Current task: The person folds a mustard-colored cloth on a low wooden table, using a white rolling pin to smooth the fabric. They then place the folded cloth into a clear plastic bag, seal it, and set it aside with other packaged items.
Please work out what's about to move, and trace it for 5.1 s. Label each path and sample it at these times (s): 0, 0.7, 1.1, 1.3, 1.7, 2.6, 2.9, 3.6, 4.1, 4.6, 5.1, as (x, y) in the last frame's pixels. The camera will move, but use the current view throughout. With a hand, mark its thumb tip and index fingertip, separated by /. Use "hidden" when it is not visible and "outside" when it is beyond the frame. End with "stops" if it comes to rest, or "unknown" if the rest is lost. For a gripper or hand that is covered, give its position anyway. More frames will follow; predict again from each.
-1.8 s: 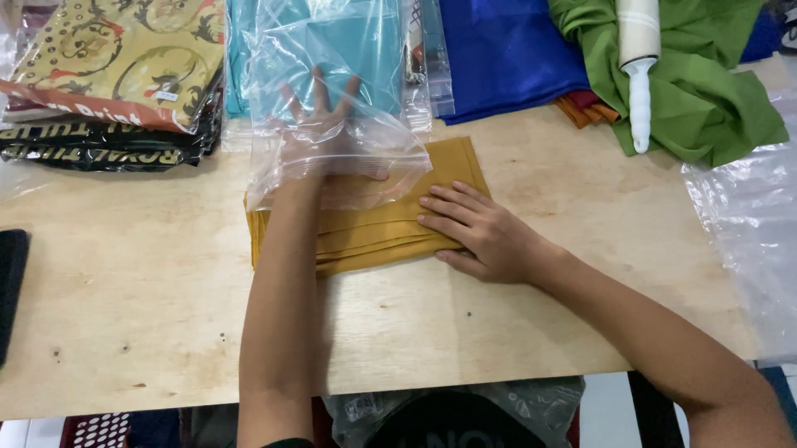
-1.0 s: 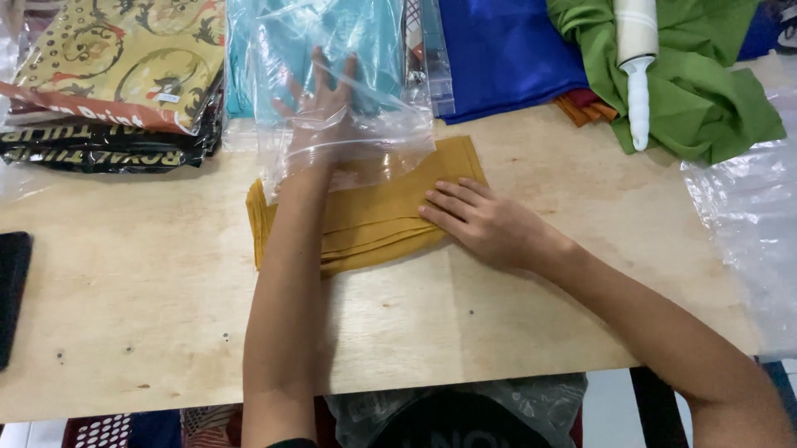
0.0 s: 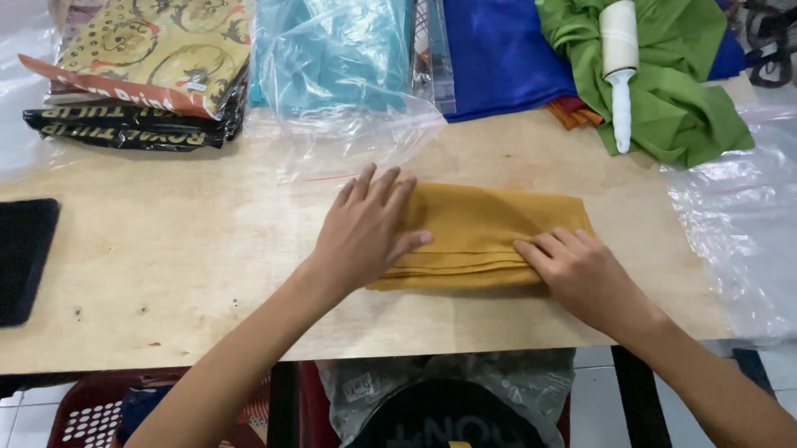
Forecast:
mustard-colored cloth: (479, 236) (520, 258) (530, 259) (531, 258) (532, 260) (534, 258) (530, 254) (526, 238) (526, 250) (531, 258) (546, 252)
left hand: (432, 237)/(412, 181) (402, 241)/(444, 220) (470, 313)/(479, 252) (496, 324)/(506, 257) (529, 287)/(531, 243) (545, 303)/(531, 232) (543, 292)/(534, 272) (536, 238)/(525, 232) (547, 241)/(522, 260) (541, 236)/(513, 251) (539, 236)/(531, 205)
right hand: (536, 258)/(521, 247) (617, 309)/(576, 262) (633, 317)/(604, 266) (663, 303)/(623, 258) (655, 274)/(634, 242) (617, 213)/(613, 208) (637, 264)/(621, 253) (636, 236)/(628, 223) (638, 255)/(626, 245) (649, 241)/(626, 235) (659, 166)/(639, 191)

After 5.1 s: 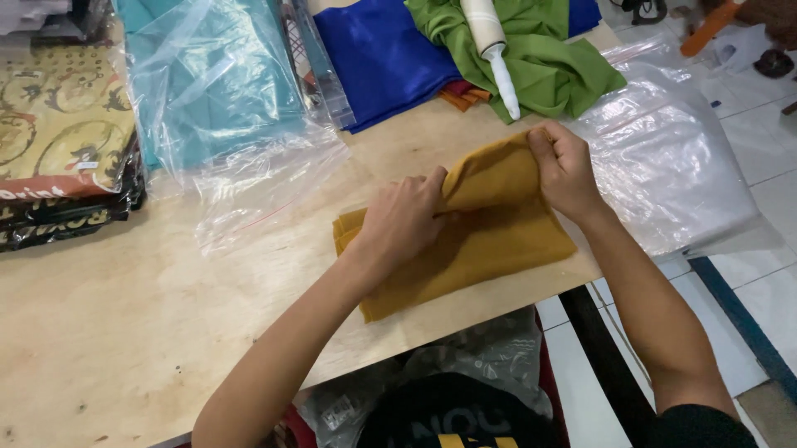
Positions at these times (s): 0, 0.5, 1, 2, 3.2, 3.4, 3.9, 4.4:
mustard-colored cloth: (463, 230) (454, 192) (450, 209) (446, 232) (441, 225) (445, 229) (455, 235) (480, 199)
clear plastic zip bag: (237, 124) (237, 124) (237, 124) (237, 124) (237, 124) (237, 122) (246, 139) (257, 159)
left hand: (450, 218)/(436, 191) (363, 141)/(374, 130) (391, 150)/(396, 125) (376, 212)/(386, 202) (310, 222)/(288, 189) (276, 217)/(273, 193) (317, 192)/(307, 217) (367, 231)/(331, 208)
right hand: (533, 126)/(527, 152) (520, 79)/(515, 89) (449, 171)/(462, 109) (468, 206)/(474, 207) (441, 250)/(444, 224) (444, 246)/(456, 228) (458, 246)/(479, 229) (483, 197)/(503, 214)

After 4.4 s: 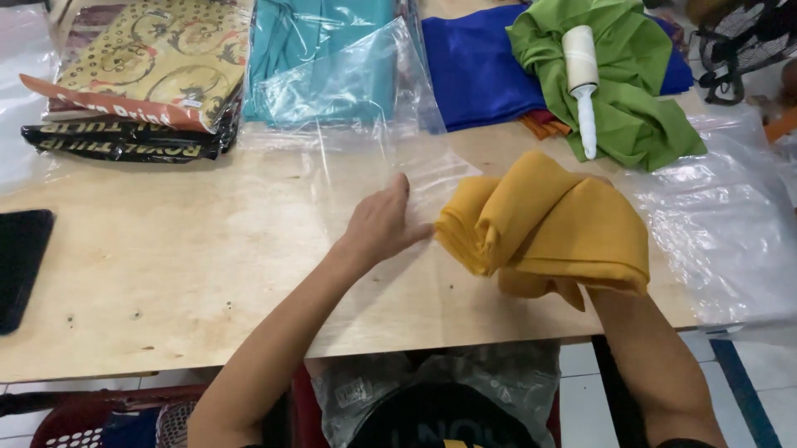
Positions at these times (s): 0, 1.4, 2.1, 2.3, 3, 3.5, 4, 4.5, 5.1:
mustard-colored cloth: (548, 228) (452, 240) (398, 147) (408, 192) (404, 135) (392, 165) (417, 168) (426, 171) (434, 186)
clear plastic zip bag: (361, 137) (359, 129) (367, 101) (380, 129) (405, 129) (407, 162) (425, 171) (431, 177) (441, 192)
left hand: (436, 228)/(406, 199) (439, 185)/(417, 194) (430, 214)/(446, 192) (420, 210)/(448, 186) (466, 243)/(470, 253) (481, 258)/(486, 259) (491, 258)/(497, 259) (500, 256)/(503, 254) (507, 293)/(512, 287)
right hand: (553, 226)/(567, 247) (425, 222)/(441, 230) (411, 170)/(419, 159) (415, 169)/(423, 152) (407, 129)/(423, 96) (409, 163)/(400, 154) (419, 177)/(411, 166) (441, 211)/(434, 196) (402, 207)/(385, 181)

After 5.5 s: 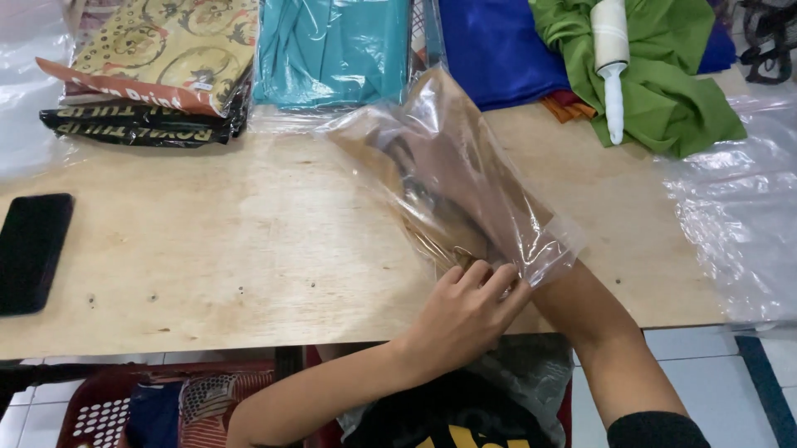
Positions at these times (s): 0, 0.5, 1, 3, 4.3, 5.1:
mustard-colored cloth: (446, 174) (443, 177) (445, 178) (448, 186) (454, 190) (470, 184)
clear plastic zip bag: (455, 182) (448, 183) (454, 185) (465, 198) (470, 201) (482, 196)
left hand: (502, 285)/(515, 282) (504, 290)/(512, 291) (507, 293)/(512, 298) (493, 310)/(511, 297) (498, 311)/(518, 298) (500, 319)/(525, 296)
right hand: (371, 129)/(433, 72) (391, 158)/(377, 132) (405, 146)/(417, 127) (388, 220)/(373, 182) (370, 190)/(360, 151) (479, 230)/(503, 178)

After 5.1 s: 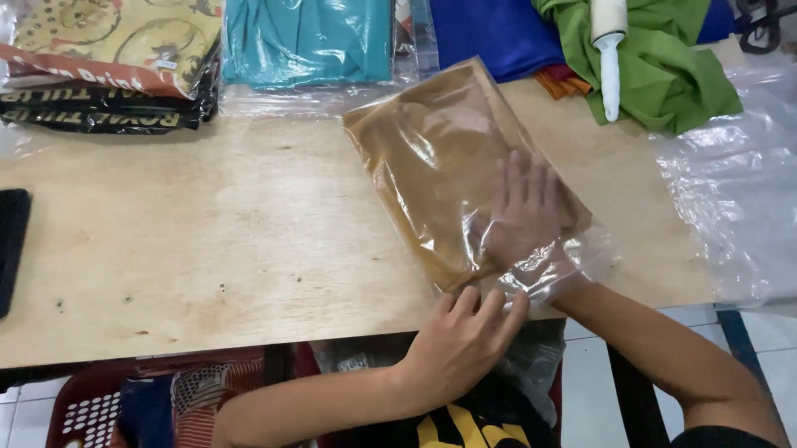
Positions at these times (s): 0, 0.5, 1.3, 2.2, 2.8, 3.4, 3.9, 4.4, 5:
mustard-colored cloth: (461, 172) (463, 172) (457, 171) (459, 180) (458, 184) (452, 186) (461, 186) (455, 183) (450, 191)
clear plastic zip bag: (473, 187) (476, 188) (471, 189) (470, 206) (472, 210) (467, 211) (475, 214) (465, 209) (460, 214)
left hand: (494, 315)/(519, 291) (498, 320)/(520, 296) (511, 324)/(509, 306) (424, 189)/(414, 140) (425, 190)/(419, 132) (425, 186)/(417, 131) (426, 190)/(418, 130) (448, 210)/(437, 153) (439, 158)/(423, 110)
right hand: (471, 220)/(495, 166) (461, 238)/(442, 217) (457, 210)/(415, 201) (539, 411)/(498, 336) (460, 152)/(453, 105) (461, 156)/(454, 109) (460, 154)/(454, 109) (455, 154)/(460, 112) (432, 147)/(432, 105)

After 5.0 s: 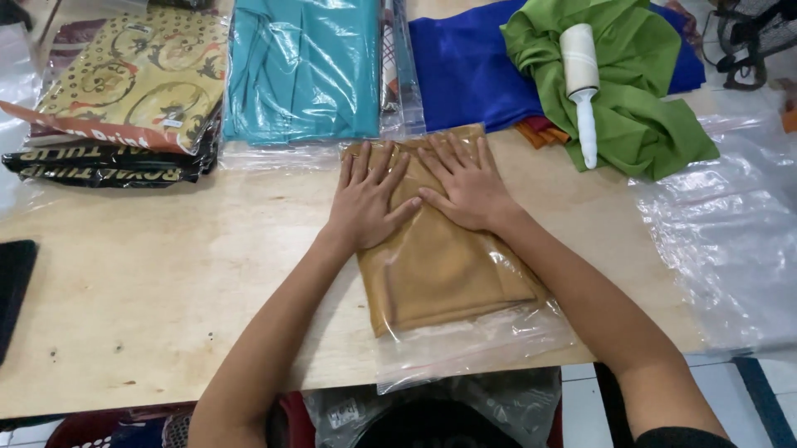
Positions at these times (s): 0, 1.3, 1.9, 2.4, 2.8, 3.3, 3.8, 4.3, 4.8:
left hand: (421, 202)/(408, 157) (413, 403)/(422, 325) (376, 375)/(417, 322) (378, 375)/(421, 325) (403, 386)/(408, 381) (407, 369)/(405, 371) (398, 374)/(399, 380) (406, 376)/(408, 371) (411, 374)/(418, 368)
right hand: (416, 191)/(417, 151) (485, 346)/(479, 275) (472, 379)/(460, 297) (470, 385)/(456, 302) (454, 403)/(441, 331) (415, 399)/(428, 342) (417, 379)/(426, 380) (425, 373)/(426, 367) (463, 373)/(459, 364)

